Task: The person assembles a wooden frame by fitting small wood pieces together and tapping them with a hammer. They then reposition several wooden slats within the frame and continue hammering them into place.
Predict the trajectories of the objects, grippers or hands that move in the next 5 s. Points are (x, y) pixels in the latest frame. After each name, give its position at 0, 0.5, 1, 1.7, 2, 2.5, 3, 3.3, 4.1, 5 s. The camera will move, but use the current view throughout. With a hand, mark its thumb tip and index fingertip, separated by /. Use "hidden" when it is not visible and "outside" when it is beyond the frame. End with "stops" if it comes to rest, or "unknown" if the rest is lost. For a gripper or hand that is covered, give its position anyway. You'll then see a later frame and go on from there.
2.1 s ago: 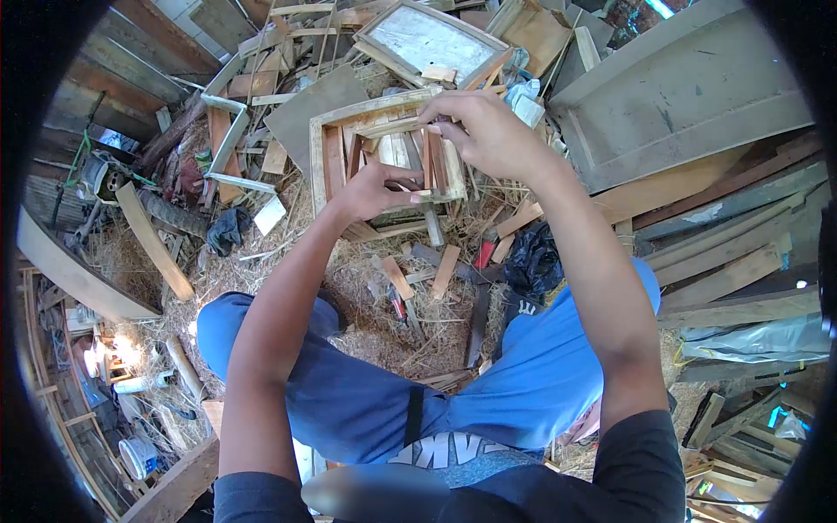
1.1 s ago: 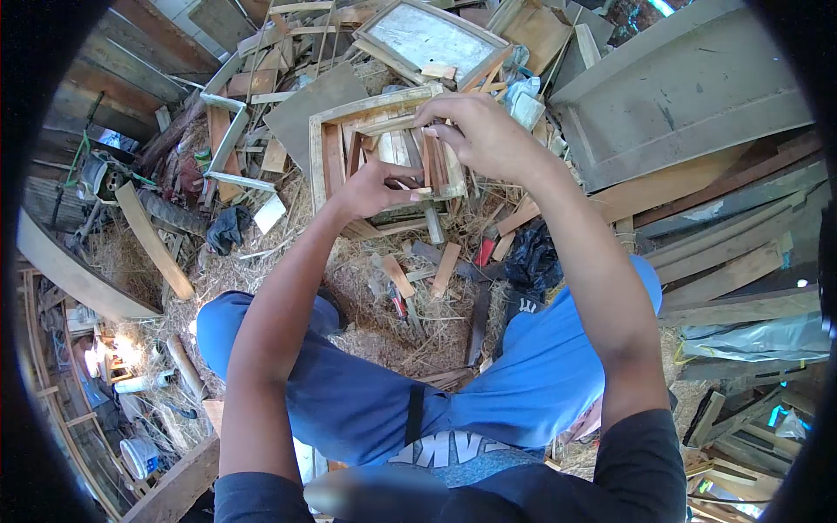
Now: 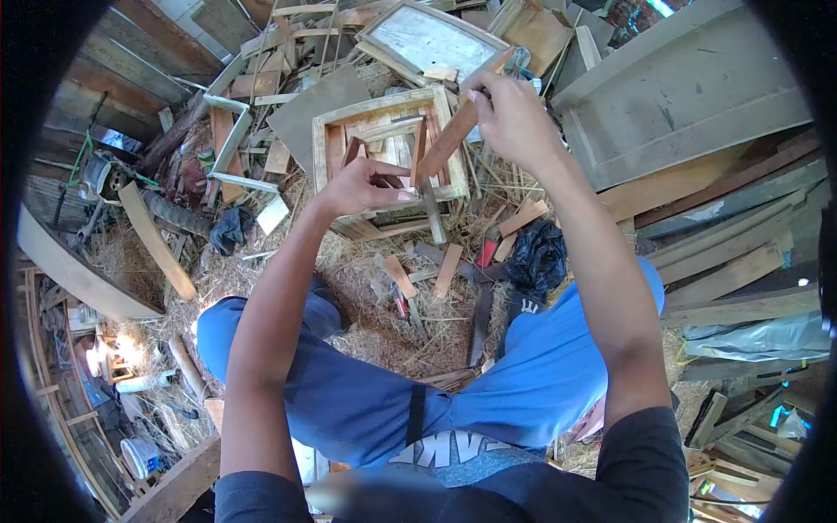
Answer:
small rectangular wooden frame: (386, 157) (382, 161) (366, 162) (368, 168) (374, 154) (398, 145) (382, 161) (379, 160) (381, 141) (369, 147)
reddish-brown wooden slat: (449, 139) (446, 122) (425, 145) (396, 150) stops
left hand: (407, 195)/(410, 172) (401, 200)/(406, 172) (389, 190)/(389, 165) (328, 179)/(324, 164) (334, 154)/(323, 135) (335, 131)/(330, 123) (340, 160)/(321, 141) (344, 169)/(316, 144) (336, 152)/(320, 141) (344, 157)/(338, 128)
right hand: (475, 93)/(475, 93) (491, 96)/(492, 95) (455, 146)/(458, 154) (404, 163)/(407, 153) (429, 141)/(423, 134) (458, 128)/(453, 122) (435, 150)/(435, 139) (433, 154)/(429, 137) (441, 114)/(445, 109) (432, 117)/(430, 104)

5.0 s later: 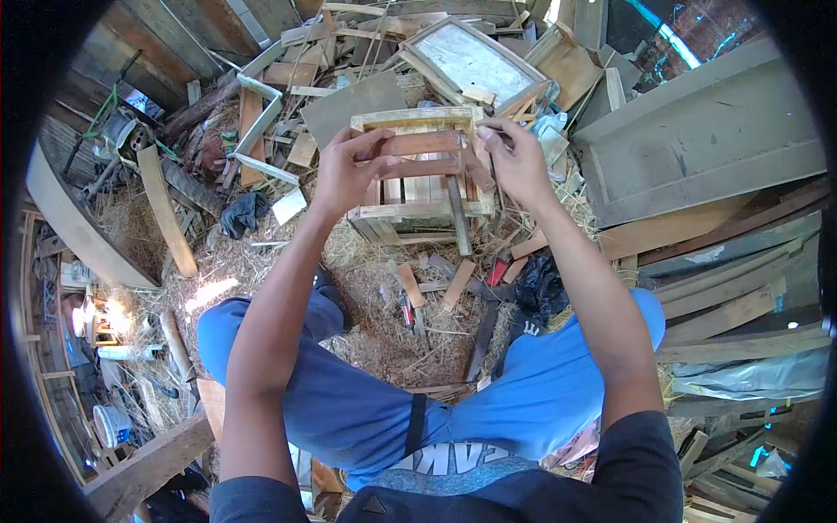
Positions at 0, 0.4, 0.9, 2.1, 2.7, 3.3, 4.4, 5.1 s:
small rectangular wooden frame: (416, 153) (388, 169) (389, 182) (437, 184) (435, 183) (436, 183) (433, 184) (450, 186)
wooden-handled hammer: (455, 196) (452, 187) (459, 170) (541, 202) (533, 197) (526, 201) (525, 191) (550, 186)
left hand: (391, 157)/(390, 129) (363, 169)/(362, 139) (365, 182)/(372, 155) (445, 175)/(445, 151) (445, 176)/(444, 152) (444, 178)/(444, 154) (446, 180)/(446, 151) (442, 137)/(434, 117)
right hand: (480, 136)/(479, 123) (458, 190)/(457, 157) (461, 181)/(464, 176) (563, 248)/(561, 200) (555, 239)/(547, 191) (549, 245)/(540, 199) (547, 230)/(541, 184) (530, 213)/(537, 205)

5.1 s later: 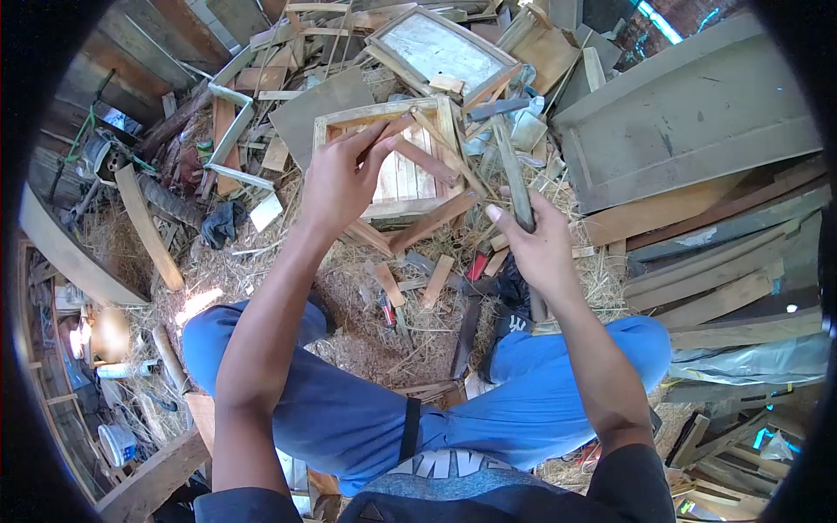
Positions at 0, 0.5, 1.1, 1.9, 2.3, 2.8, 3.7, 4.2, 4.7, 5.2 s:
small rectangular wooden frame: (405, 186) (437, 183) (446, 185) (444, 197) (450, 196) (441, 191) (437, 192) stops
wooden-handled hammer: (515, 177) (523, 168) (532, 156) (532, 146) (535, 137) (529, 136) (525, 136) (520, 137) (520, 138) (514, 155)
left hand: (391, 134)/(383, 113) (383, 135)/(378, 111) (402, 152)/(375, 102) (399, 140)/(377, 121) (400, 146)/(382, 124) (391, 144)/(378, 114) (385, 148)/(385, 107) (376, 152)/(385, 109) (388, 141)/(384, 104) (345, 105)/(384, 115)
right hand: (495, 207)/(503, 198) (506, 162)/(498, 170) (507, 150)/(504, 149) (501, 157)/(511, 144) (506, 144)/(511, 126) (503, 138)/(505, 124) (496, 141)/(501, 116) (492, 144)/(491, 126) (492, 145)/(496, 123) (518, 124)/(495, 139)

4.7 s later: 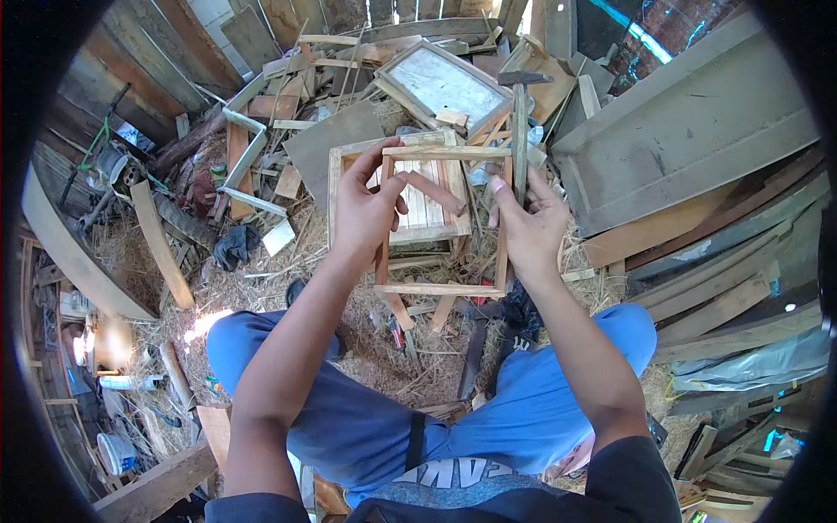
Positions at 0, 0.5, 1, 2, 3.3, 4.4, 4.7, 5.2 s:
small rectangular wooden frame: (443, 222) (444, 223) (443, 223) (442, 234) (410, 185) (414, 214) stops
wooden-handled hammer: (519, 170) (515, 185) (510, 191) (514, 189) (532, 202) (517, 215) (532, 212) (511, 215)
left hand: (404, 174)/(400, 140) (368, 141)/(400, 150) (368, 149)/(395, 181) (365, 139)/(381, 192) (369, 159)/(379, 171) (366, 177)/(374, 191) stops
right hand: (495, 177)/(498, 157) (517, 158)/(498, 171) (504, 161)/(493, 178) (507, 161)/(491, 158) (514, 184)/(513, 194) (531, 240)/(520, 193) (544, 242)/(535, 190) (543, 251)/(517, 198)

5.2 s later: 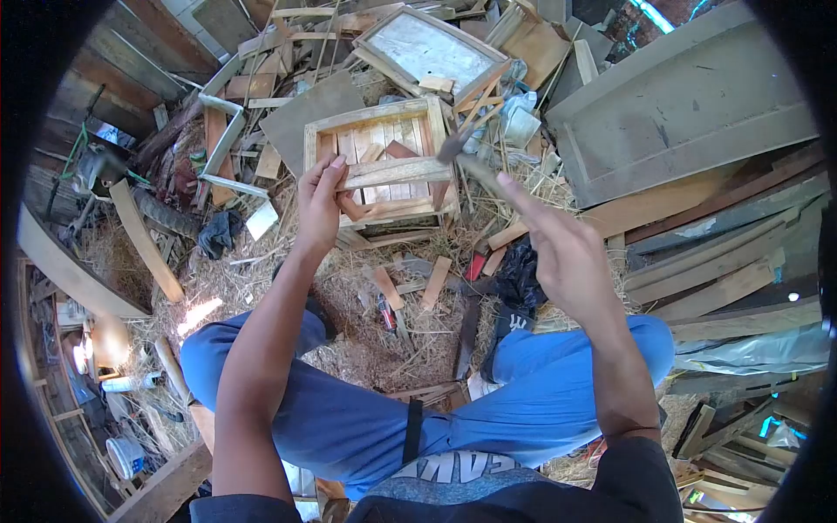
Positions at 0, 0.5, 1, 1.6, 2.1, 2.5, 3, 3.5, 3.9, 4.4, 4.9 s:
small rectangular wooden frame: (394, 188) (391, 191) (391, 192) (414, 180) (401, 180) (394, 183) (407, 160) (405, 176) (402, 182) (432, 169) (432, 164)
wooden-handled hammer: (501, 191) (492, 197) (505, 173) (527, 144) (487, 146) (485, 150) (506, 137) (504, 149) (496, 148) (525, 150) (530, 155)
left hand: (337, 152)/(346, 171) (336, 163)/(342, 154) (334, 155)/(346, 167) (339, 123)/(346, 141) (320, 114)/(329, 132) (319, 120)/(326, 135) (325, 94)/(333, 121) (295, 99)/(314, 139) (298, 113)/(319, 144) (329, 95)/(356, 111) (336, 96)/(366, 104)
right hand: (539, 233)/(507, 172) (530, 231)/(489, 181) (526, 209)/(512, 161) (510, 118)/(498, 118) (487, 98)/(458, 121) (484, 110)/(459, 126) (513, 85)/(474, 120) (506, 94)/(477, 134) (499, 94)/(471, 133) (525, 87)/(488, 101) (529, 92)/(497, 101)

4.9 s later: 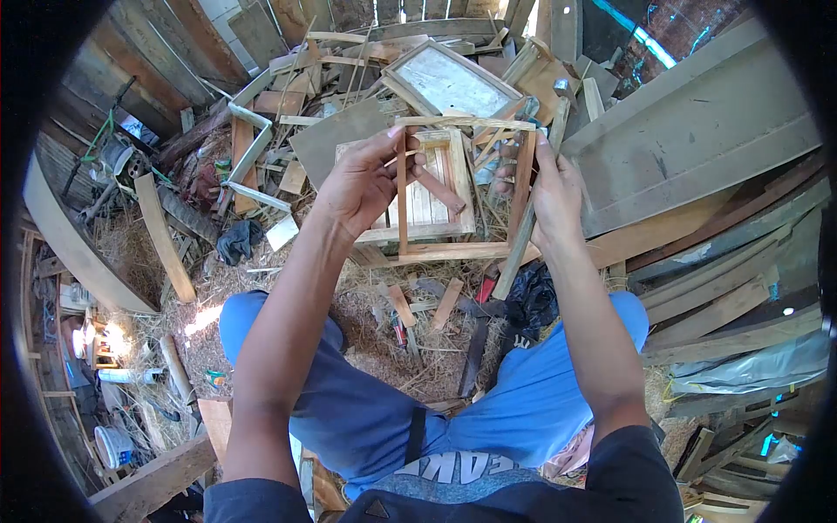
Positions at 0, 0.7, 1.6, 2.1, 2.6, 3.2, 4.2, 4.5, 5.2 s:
small rectangular wooden frame: (462, 187) (435, 197) (407, 192) (393, 201) (396, 196) (399, 190) stops
reddish-brown wooden slat: (438, 190) (438, 190) (438, 190) (438, 190) (437, 185) (442, 191) (459, 211) (454, 209) (460, 219)
wooden-handled hammer: (541, 183) (518, 180) (472, 182) (469, 184) (470, 199) (482, 211) (520, 243) (515, 271) (496, 264)
left hand: (386, 122)/(409, 132) (375, 122)/(387, 119) (365, 141)/(371, 149) (358, 161)/(356, 165) (365, 162)/(357, 159) (387, 188)/(373, 165) (458, 206)/(451, 190) (461, 211)/(449, 193) (459, 226)/(452, 206)
right hand: (542, 130)/(516, 137) (500, 146)/(485, 165) (447, 153)/(451, 173) (443, 167)/(450, 181) (455, 205)/(466, 201) (462, 194)/(470, 195) (509, 213)/(504, 212) (508, 262)/(512, 241) (498, 262)/(502, 234)

